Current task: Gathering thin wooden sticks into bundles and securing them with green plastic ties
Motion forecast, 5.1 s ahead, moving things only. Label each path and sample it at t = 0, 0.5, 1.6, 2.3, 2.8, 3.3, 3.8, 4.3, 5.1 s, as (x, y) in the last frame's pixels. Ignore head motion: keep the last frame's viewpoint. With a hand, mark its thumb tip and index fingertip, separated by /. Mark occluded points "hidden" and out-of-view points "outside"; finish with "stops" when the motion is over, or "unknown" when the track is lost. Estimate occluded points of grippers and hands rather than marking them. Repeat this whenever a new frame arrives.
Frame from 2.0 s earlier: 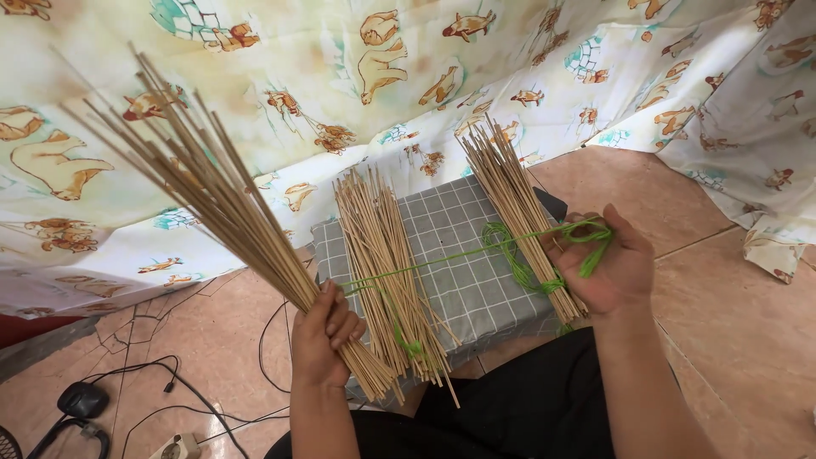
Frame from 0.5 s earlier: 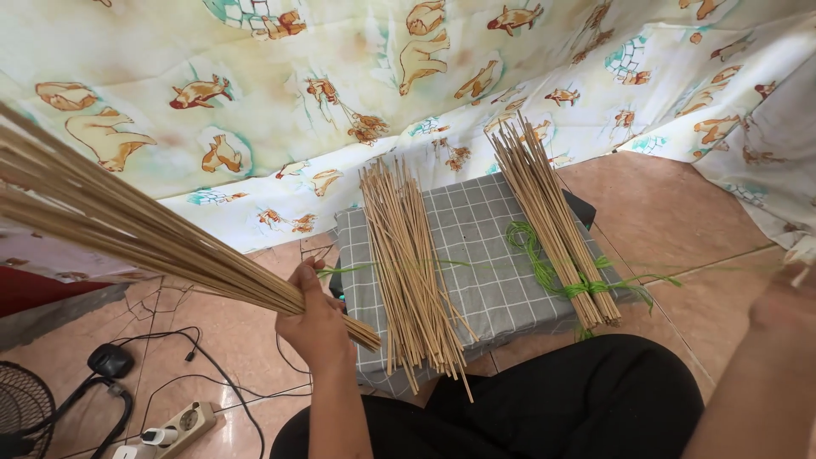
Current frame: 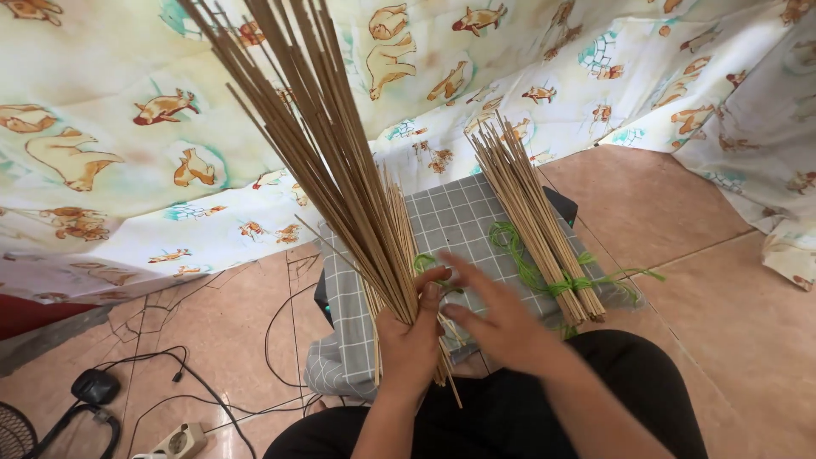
bundle of thin wooden sticks: (342, 176) (280, 237) (264, 377) (352, 413) (331, 425) (188, 369) (188, 372) (190, 370) (298, 381)
green plastic tie: (440, 278) (446, 329) (480, 334) (453, 308) (427, 316) (466, 343) (453, 328) (441, 329) (508, 396)
left hand: (430, 287)/(444, 277) (376, 279)/(400, 290) (437, 358)/(415, 357) (466, 315)/(476, 312) (415, 336)/(447, 338) (421, 336)/(399, 348) (400, 322)/(393, 330) (403, 319)/(393, 330) (470, 369)/(458, 373)
right hand: (459, 309)/(453, 259) (427, 370)/(427, 330) (496, 337)/(473, 312) (471, 336)/(460, 333) (496, 366)/(467, 353) (506, 309)/(481, 298) (503, 413)/(494, 400) (491, 453)/(490, 439) (513, 339)/(501, 324)

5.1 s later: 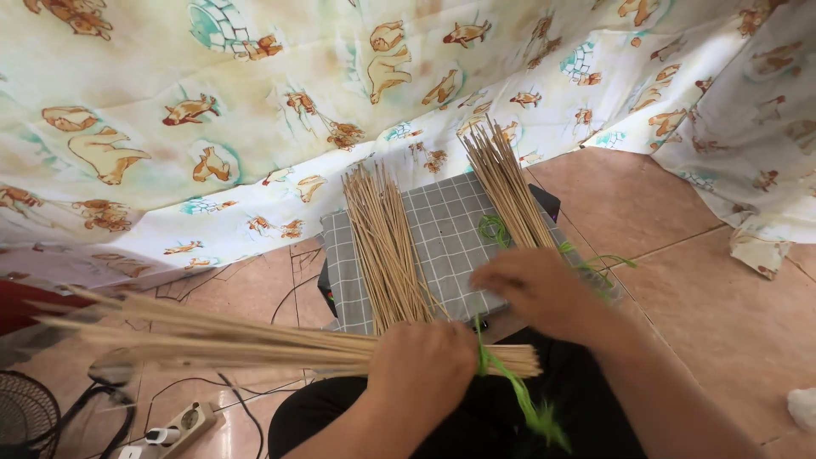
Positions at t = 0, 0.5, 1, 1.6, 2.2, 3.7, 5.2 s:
bundle of thin wooden sticks: (300, 351) (298, 365) (318, 377) (318, 405) (335, 395) (444, 398) (442, 394)
green plastic tie: (486, 360) (484, 374) (493, 378) (478, 343) (488, 376) (456, 301) (459, 294)
left hand: (453, 339)/(443, 343) (451, 354)/(439, 357) (459, 362)/(449, 365) (450, 352)/(438, 345) (467, 379)/(452, 375) (428, 283)/(448, 291) (458, 308)/(455, 291)
right hand: (490, 309)/(479, 297) (501, 310)/(490, 299) (504, 329)/(489, 312) (473, 329)/(459, 329) (476, 329)/(473, 328) (480, 275)/(469, 280) (461, 290)/(451, 284)

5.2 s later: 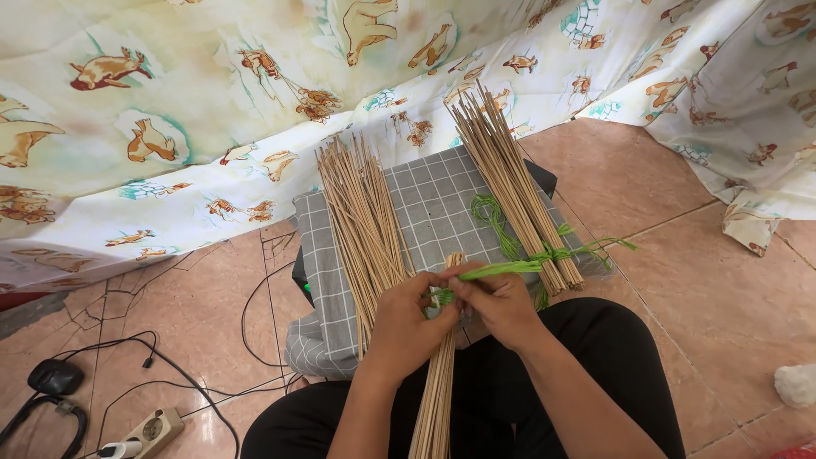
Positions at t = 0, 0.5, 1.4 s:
left hand: (452, 308)/(448, 288) (459, 309)/(451, 305) (443, 297)/(447, 291)
right hand: (453, 286)/(442, 279) (453, 277)/(461, 307) (463, 305)/(484, 217)

